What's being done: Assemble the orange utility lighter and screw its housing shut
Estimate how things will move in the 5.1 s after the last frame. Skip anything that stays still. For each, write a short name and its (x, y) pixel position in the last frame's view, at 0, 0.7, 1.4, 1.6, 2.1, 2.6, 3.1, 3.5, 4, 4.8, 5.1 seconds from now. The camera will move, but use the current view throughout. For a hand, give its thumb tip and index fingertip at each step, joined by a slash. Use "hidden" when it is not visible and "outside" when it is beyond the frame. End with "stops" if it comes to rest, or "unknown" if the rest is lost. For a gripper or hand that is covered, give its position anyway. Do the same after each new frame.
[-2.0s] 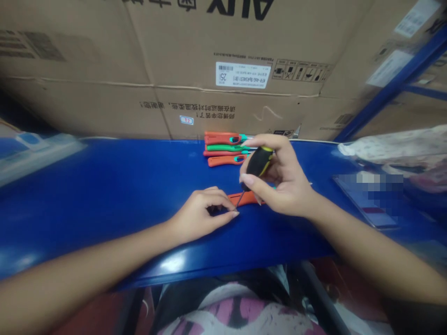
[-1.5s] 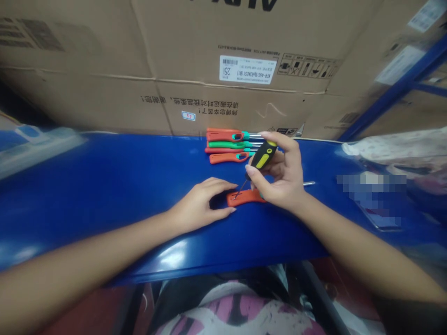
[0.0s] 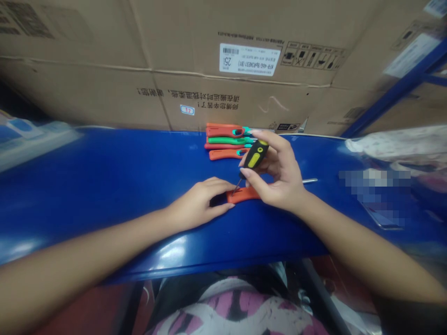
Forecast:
black and yellow screwdriver: (251, 161) (236, 162) (242, 163) (244, 164) (243, 164) (242, 160) (248, 161) (241, 158) (241, 166) (247, 162) (246, 162)
right hand: (244, 176)/(251, 133) (239, 168)/(219, 143) (243, 163)/(227, 145) (243, 156)/(230, 138) (242, 161)/(225, 142) (244, 160)/(227, 137) (242, 162)/(228, 145) (243, 158)/(228, 136) (245, 156)/(228, 146) (242, 163)/(228, 146) (239, 161)/(233, 150)

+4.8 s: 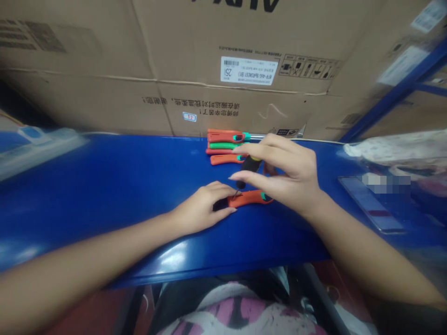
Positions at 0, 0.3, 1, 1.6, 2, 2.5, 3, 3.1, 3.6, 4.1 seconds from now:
right hand: (243, 169)/(230, 154) (240, 168)/(234, 157) (247, 166)/(231, 156) (250, 170)/(228, 159) (247, 171)/(231, 166) (249, 164)/(233, 155) (246, 170)/(222, 156) (242, 173)/(226, 161) (240, 174)/(223, 159) (249, 167)/(227, 157)

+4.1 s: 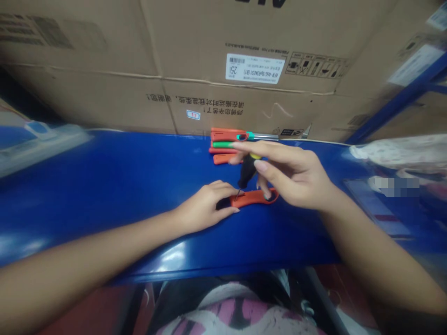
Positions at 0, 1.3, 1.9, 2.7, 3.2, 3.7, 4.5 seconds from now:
orange utility lighter: (258, 197) (258, 197) (258, 197) (259, 197) (260, 197) (258, 195) (242, 130)
black and yellow screwdriver: (247, 170) (248, 172) (251, 169) (255, 164) (326, 132) (310, 155) (321, 162)
left hand: (240, 210)/(246, 196) (239, 211)/(245, 196) (239, 209)/(245, 196) (239, 209)/(245, 196) (235, 207)/(243, 190) (235, 198)/(244, 188) (228, 131)/(232, 125)
right hand: (255, 167)/(232, 155) (248, 172)/(234, 163) (251, 170)/(231, 149) (251, 158)/(238, 144) (316, 134)/(315, 125) (312, 166)/(305, 159) (274, 159)/(270, 147)

